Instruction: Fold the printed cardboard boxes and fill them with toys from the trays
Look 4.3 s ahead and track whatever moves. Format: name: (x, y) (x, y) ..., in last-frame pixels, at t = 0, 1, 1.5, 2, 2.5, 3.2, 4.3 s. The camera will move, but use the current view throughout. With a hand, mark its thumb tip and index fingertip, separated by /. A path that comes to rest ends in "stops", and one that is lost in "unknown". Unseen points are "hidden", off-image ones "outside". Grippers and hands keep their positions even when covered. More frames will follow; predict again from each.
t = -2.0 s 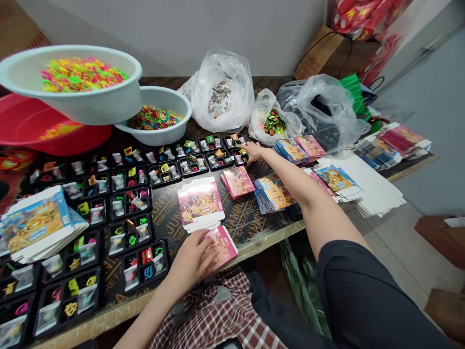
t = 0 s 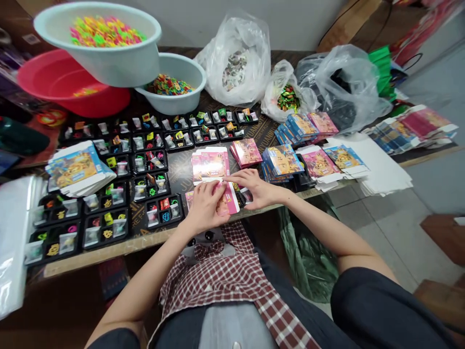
pink printed cardboard box: (219, 201) (223, 196) (224, 201) (224, 198) (225, 200) (226, 202) (242, 196)
black tray of toys: (243, 196) (236, 185) (233, 186) hidden hidden hidden hidden
left hand: (226, 212)/(226, 184) (231, 205)/(223, 177) (232, 198)/(234, 180) (217, 187)/(216, 189) (218, 193)/(219, 194) (222, 196)/(221, 199) (225, 197)/(239, 186)
right hand: (240, 207)/(222, 179) (237, 186)/(234, 176) (247, 173)/(229, 176) (231, 181)/(234, 181) (238, 185)/(236, 187) (234, 188)/(234, 191) (313, 180)/(313, 176)

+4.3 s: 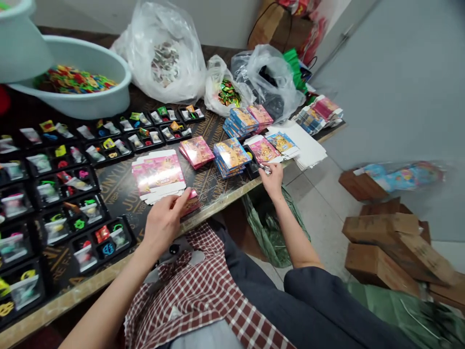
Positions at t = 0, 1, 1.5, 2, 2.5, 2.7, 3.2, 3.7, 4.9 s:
pink printed cardboard box: (189, 203) (194, 203) (193, 204) (192, 197) (178, 181) (189, 149) (195, 146) stops
pink printed cardboard box: (159, 174) (159, 174) (159, 174) (159, 174) (159, 174) (159, 173) (147, 172) (168, 201) (175, 207)
left hand: (176, 207)/(189, 191) (183, 205)/(195, 190) (186, 207)/(195, 198) (197, 220)/(201, 211) (165, 190)/(164, 182) (164, 179)/(150, 171) (145, 186)/(134, 177) (168, 219)/(166, 212) (157, 204)/(162, 201)
right hand: (260, 168)/(260, 165) (256, 176)/(254, 180) (200, 206)/(190, 207) (201, 203)/(196, 202) (174, 200)/(178, 169) (182, 166)/(189, 142) (176, 163)/(173, 145) (164, 191)/(172, 185) (189, 192)/(177, 195)

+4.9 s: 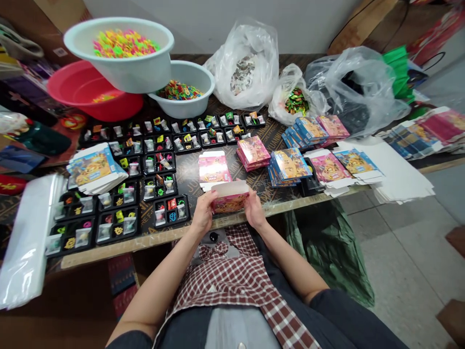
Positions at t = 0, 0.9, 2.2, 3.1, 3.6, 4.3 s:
pink printed cardboard box: (230, 199) (226, 199) (244, 196) (243, 197) (244, 198) (236, 193)
left hand: (219, 192)/(221, 191) (219, 194)/(218, 195) (234, 195)/(247, 188) (232, 198)/(246, 187) (236, 197)/(243, 193) (229, 188)/(224, 178)
right hand: (247, 189)/(233, 189) (235, 190)/(234, 192) (322, 184)/(323, 187) (319, 195)/(319, 199) (253, 202)/(238, 199) (250, 205)/(254, 194)

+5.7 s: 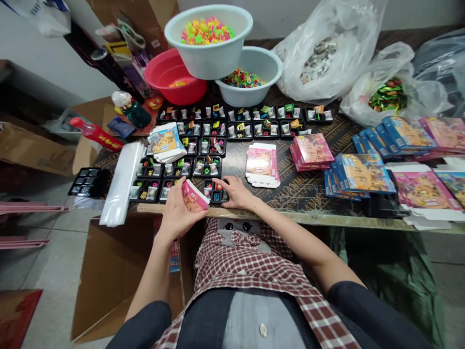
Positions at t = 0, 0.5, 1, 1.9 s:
pink printed cardboard box: (193, 198) (232, 197) (262, 198) (268, 197)
black tray with red and blue toys: (216, 192) (260, 196) (284, 190) (286, 186)
left hand: (205, 207)/(187, 175) (240, 212)/(235, 177) (268, 211)/(269, 180) (276, 209)/(275, 180)
right hand: (222, 205)/(212, 180) (261, 211)/(252, 180) (285, 193)/(287, 173) (286, 191)/(285, 182)

